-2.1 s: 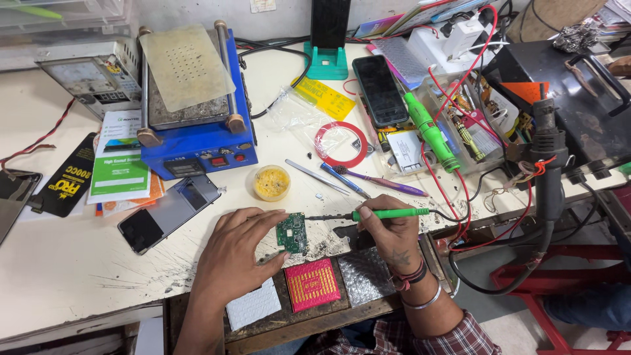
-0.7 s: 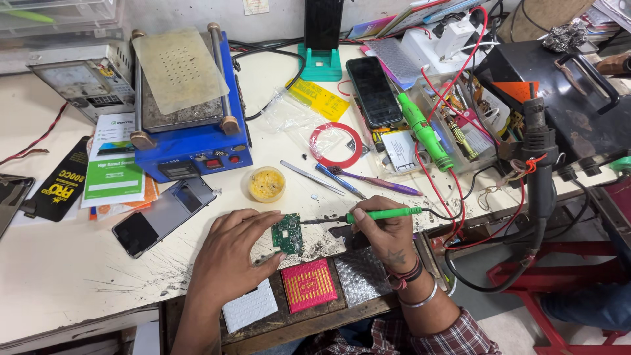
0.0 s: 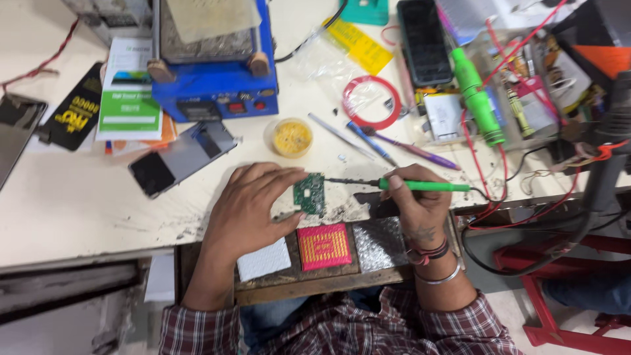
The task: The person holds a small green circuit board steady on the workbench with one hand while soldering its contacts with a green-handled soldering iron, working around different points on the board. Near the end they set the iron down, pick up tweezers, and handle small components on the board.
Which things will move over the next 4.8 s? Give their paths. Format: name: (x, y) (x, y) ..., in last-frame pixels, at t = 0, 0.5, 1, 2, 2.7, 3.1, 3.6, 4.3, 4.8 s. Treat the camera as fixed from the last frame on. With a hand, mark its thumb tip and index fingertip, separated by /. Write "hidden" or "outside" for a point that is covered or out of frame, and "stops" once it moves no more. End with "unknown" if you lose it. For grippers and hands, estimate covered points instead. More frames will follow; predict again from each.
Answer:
slim green-handled soldering iron: (402, 184) (401, 181) (401, 180) (391, 193) (389, 193) (389, 196) (390, 194) (396, 195) (396, 187)
right hand: (392, 179)/(389, 181) (391, 174)/(389, 176) (390, 174)/(389, 176) (381, 183)/(381, 184) (379, 182)/(379, 185) (380, 185)/(380, 188) (378, 184)/(378, 185) (387, 186)/(386, 189) (390, 179)/(388, 183)

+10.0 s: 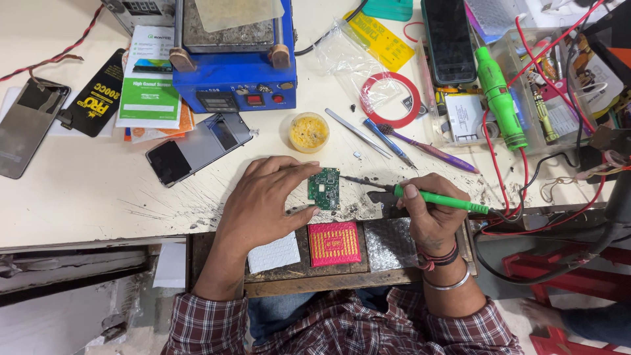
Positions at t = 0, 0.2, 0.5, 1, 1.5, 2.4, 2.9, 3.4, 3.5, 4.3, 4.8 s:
slim green-handled soldering iron: (415, 194) (421, 197) (443, 218) (456, 247) (436, 230) (399, 162) (403, 147) (423, 133) (417, 135) (417, 144) (457, 159)
small green circuit board: (323, 188) (323, 190) (323, 198) (324, 214) (312, 202) (301, 179) (305, 175) (335, 164) (334, 159) (333, 158) (344, 168)
left hand: (314, 212)/(317, 166) (317, 216)/(320, 168) (326, 241)/(330, 190) (342, 279)/(348, 226) (325, 253)/(329, 197) (300, 198)/(305, 146) (309, 181)/(316, 135) (322, 158)/(334, 115) (320, 150)/(332, 109) (313, 128)/(312, 119) (344, 130)/(345, 124)
right hand: (410, 184)/(406, 189) (417, 187)/(412, 192) (437, 210)/(430, 212) (450, 242)/(444, 240) (436, 226)/(425, 217) (392, 173)/(396, 156) (397, 153)/(400, 143) (420, 137)/(421, 130) (417, 136)/(418, 131) (417, 144)/(418, 140) (458, 157)/(459, 152)

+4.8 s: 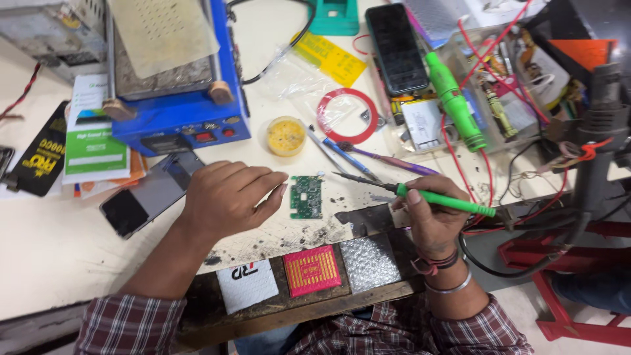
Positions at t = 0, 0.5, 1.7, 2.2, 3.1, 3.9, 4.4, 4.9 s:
slim green-handled soldering iron: (415, 193) (556, 172) (537, 131) (542, 133) (541, 134) (544, 147) (510, 166) (453, 189)
left hand: (284, 184)/(283, 177) (444, 106)/(450, 86) (452, 42)/(450, 35) (457, 43)/(455, 35) (462, 39)/(461, 36) (467, 43)/(462, 35) (286, 168)/(282, 163) (256, 183)/(246, 179)
right hand: (416, 192)/(417, 185) (550, 175)/(560, 161) (539, 137)/(542, 128) (543, 138)/(547, 128) (543, 138)/(546, 129) (547, 152)/(550, 141) (515, 172)/(517, 160) (448, 186)/(447, 175)

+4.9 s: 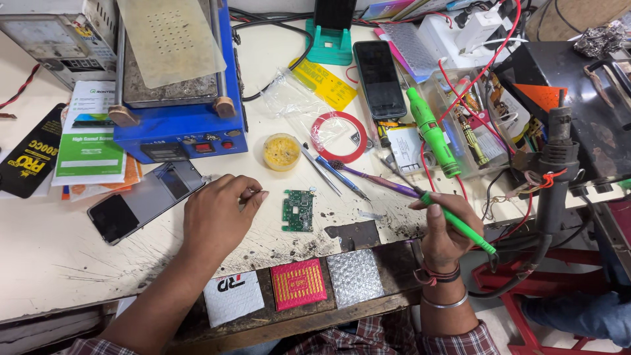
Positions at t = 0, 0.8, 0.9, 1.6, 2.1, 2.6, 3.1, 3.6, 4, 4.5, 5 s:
slim green-handled soldering iron: (437, 207) (349, 197) (344, 196) (351, 195) (350, 198) (336, 208) (328, 208) stops
small green circuit board: (298, 211) (298, 211) (299, 207) (298, 189) (287, 184) stops
tiny black square component: hidden (251, 190) (251, 190) (258, 201) (274, 214) (270, 211) stops
left hand: (264, 195)/(255, 192) (244, 198)/(241, 184) (243, 195)/(240, 186) (252, 202)/(247, 196) (268, 218)/(262, 208) (256, 211)/(252, 203) (251, 208)/(251, 203) stops
right hand: (433, 204)/(432, 196) (342, 196)/(342, 187) (339, 195)/(339, 186) (342, 192)/(343, 189) (344, 196)/(345, 190) (330, 202)/(332, 198) (321, 204)/(325, 199) (317, 202)/(318, 198) (315, 202)/(319, 198) (315, 203)/(317, 198) (323, 200)/(324, 198)

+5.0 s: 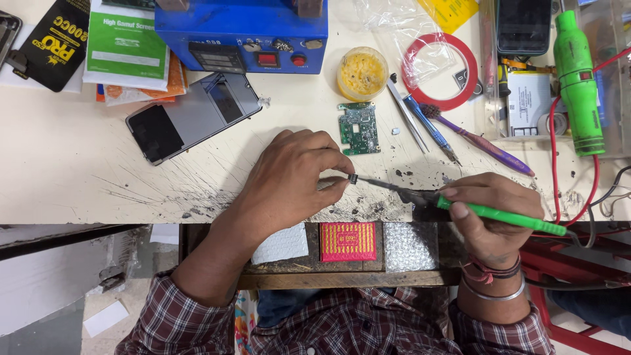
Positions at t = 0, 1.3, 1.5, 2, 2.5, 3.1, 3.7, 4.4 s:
slim green-handled soldering iron: (460, 206) (613, 210) (595, 210) (583, 203) (583, 207) (584, 209) (574, 204) (562, 205)
tiny black square component: (353, 178) (370, 192) stops
silver metal tweezers: (408, 117) (311, 164) (308, 170) (285, 208) (284, 224) (274, 192) (291, 190) (348, 175)
left hand: (344, 184)/(343, 176) (379, 189)/(372, 176) (348, 200)/(336, 186) (339, 293)/(330, 196) (343, 336)/(317, 215) (316, 219)/(317, 208) (347, 215)/(341, 204) (386, 205)/(381, 186)
right hand: (460, 198)/(458, 193) outside (627, 226)/(618, 209) (611, 219)/(604, 205) (610, 220)/(603, 208) (612, 223)/(605, 209) (600, 217)/(596, 203) (579, 208)/(568, 194)

